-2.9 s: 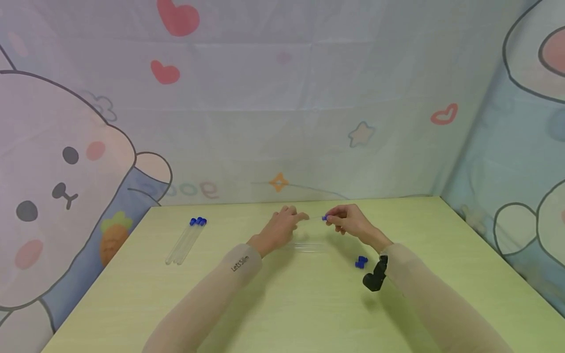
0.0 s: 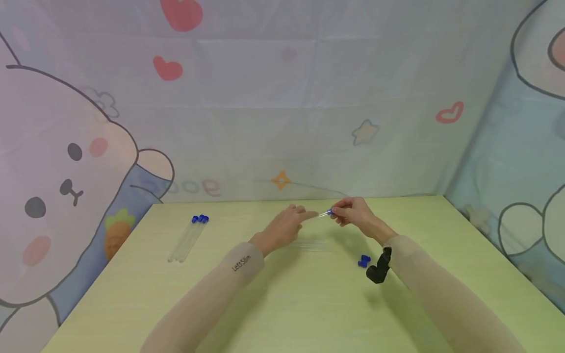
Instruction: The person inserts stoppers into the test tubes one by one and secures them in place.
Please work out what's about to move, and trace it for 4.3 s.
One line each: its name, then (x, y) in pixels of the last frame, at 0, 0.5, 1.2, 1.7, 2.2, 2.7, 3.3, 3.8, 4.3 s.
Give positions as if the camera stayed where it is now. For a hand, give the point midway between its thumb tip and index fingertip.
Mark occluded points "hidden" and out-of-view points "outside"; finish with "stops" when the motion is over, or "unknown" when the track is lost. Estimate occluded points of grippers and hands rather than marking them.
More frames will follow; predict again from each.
clear glass test tube: (307, 220) (308, 220) (292, 216) (266, 215) (244, 217) (225, 222) (208, 230) (204, 235) (201, 238)
blue stopper: (331, 212) (330, 211) (312, 207) (284, 204) (261, 205) (241, 209) (221, 212) (215, 216) (212, 217)
left hand: (305, 217) (305, 217) (288, 214) (264, 213) (244, 216) (228, 220) (214, 224) (210, 227) (209, 231)
right hand: (328, 208) (327, 208) (333, 204) (339, 206) (340, 208) (341, 209) (345, 210) (350, 217) (357, 243)

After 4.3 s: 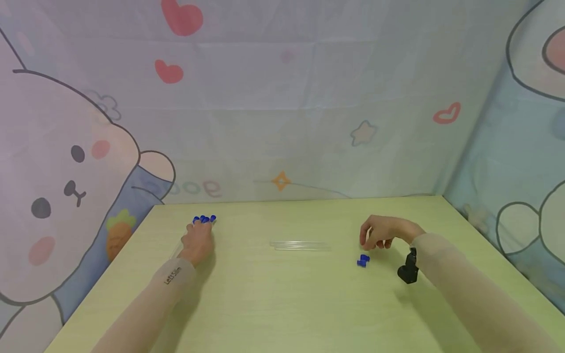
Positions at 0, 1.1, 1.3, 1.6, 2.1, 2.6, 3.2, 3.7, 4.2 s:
left hand: (210, 231) (210, 232) (210, 231) (211, 232) (219, 228) (235, 225) (260, 225) (281, 229) (295, 235)

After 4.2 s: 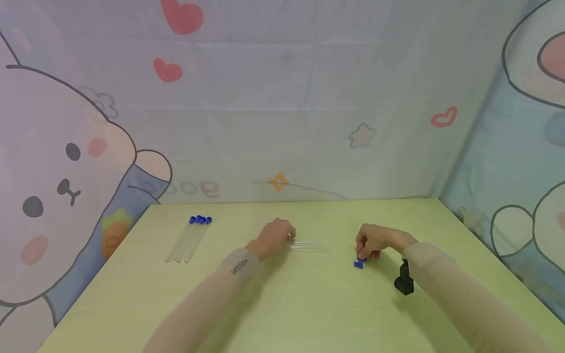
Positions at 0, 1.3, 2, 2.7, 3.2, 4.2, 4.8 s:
clear glass test tube: (296, 243) (291, 223) (295, 221) (300, 221) stops
blue stopper: (361, 259) (360, 241) (338, 219) (329, 220) (328, 222) (329, 219) (327, 214)
left hand: (292, 235) (288, 224) (293, 221) (296, 223) (298, 223) (302, 222) (303, 223)
right hand: (355, 252) (352, 235) (334, 217) (326, 218) (326, 220) (326, 216) (325, 212)

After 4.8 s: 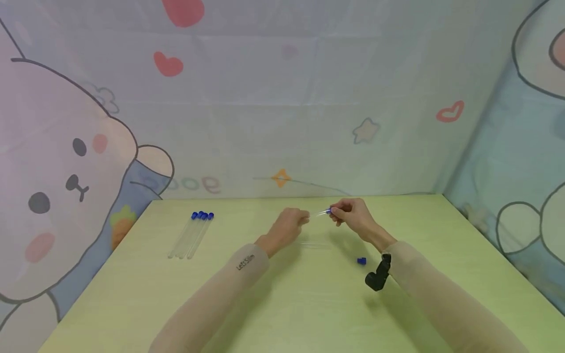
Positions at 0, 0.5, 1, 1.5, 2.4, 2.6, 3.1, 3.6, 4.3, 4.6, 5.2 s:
clear glass test tube: (305, 217) (307, 219) (309, 219) (310, 219) (277, 216) (269, 215) (248, 215) (228, 217) (210, 226) (209, 230) (205, 236)
blue stopper: (329, 211) (332, 213) (334, 214) (333, 214) (297, 204) (289, 204) (265, 203) (244, 203) (224, 208) (221, 211) (216, 216)
left hand: (305, 219) (307, 220) (310, 218) (310, 218) (277, 213) (270, 213) (250, 213) (232, 215) (218, 219) (217, 222) (214, 225)
right hand: (327, 209) (328, 210) (331, 210) (330, 209) (342, 212) (344, 213) (347, 215) (348, 215) (350, 217) stops

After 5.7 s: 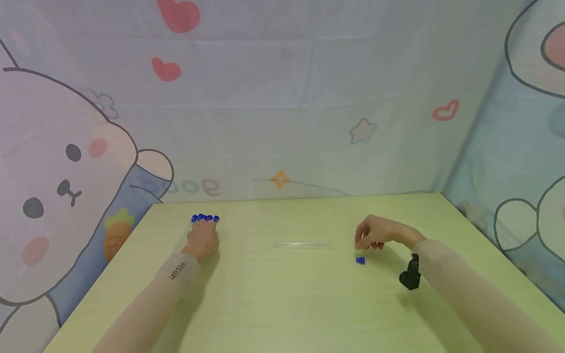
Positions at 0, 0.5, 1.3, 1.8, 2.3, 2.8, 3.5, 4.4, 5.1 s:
left hand: (214, 227) (214, 227) (224, 225) (235, 223) (256, 223) (270, 226) (294, 236) (303, 241) (297, 231)
right hand: (351, 242) (354, 253) (356, 254) (357, 254) (356, 253) (356, 253) (356, 254) (356, 255) (352, 250)

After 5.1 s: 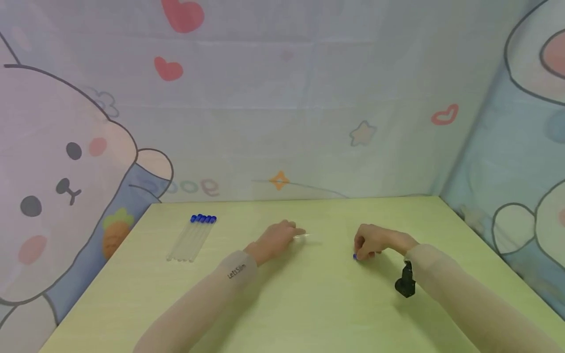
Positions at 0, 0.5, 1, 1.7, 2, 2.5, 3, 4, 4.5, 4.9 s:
clear glass test tube: (295, 237) (291, 230) (294, 226) (298, 225) stops
blue stopper: (356, 256) (340, 227) (332, 218) (324, 221) stops
left hand: (296, 233) (292, 227) (292, 223) (295, 222) (295, 223) (295, 223) (296, 222) (299, 221) stops
right hand: (351, 251) (337, 226) (328, 217) (322, 220) (322, 221) (321, 221) (321, 220) stops

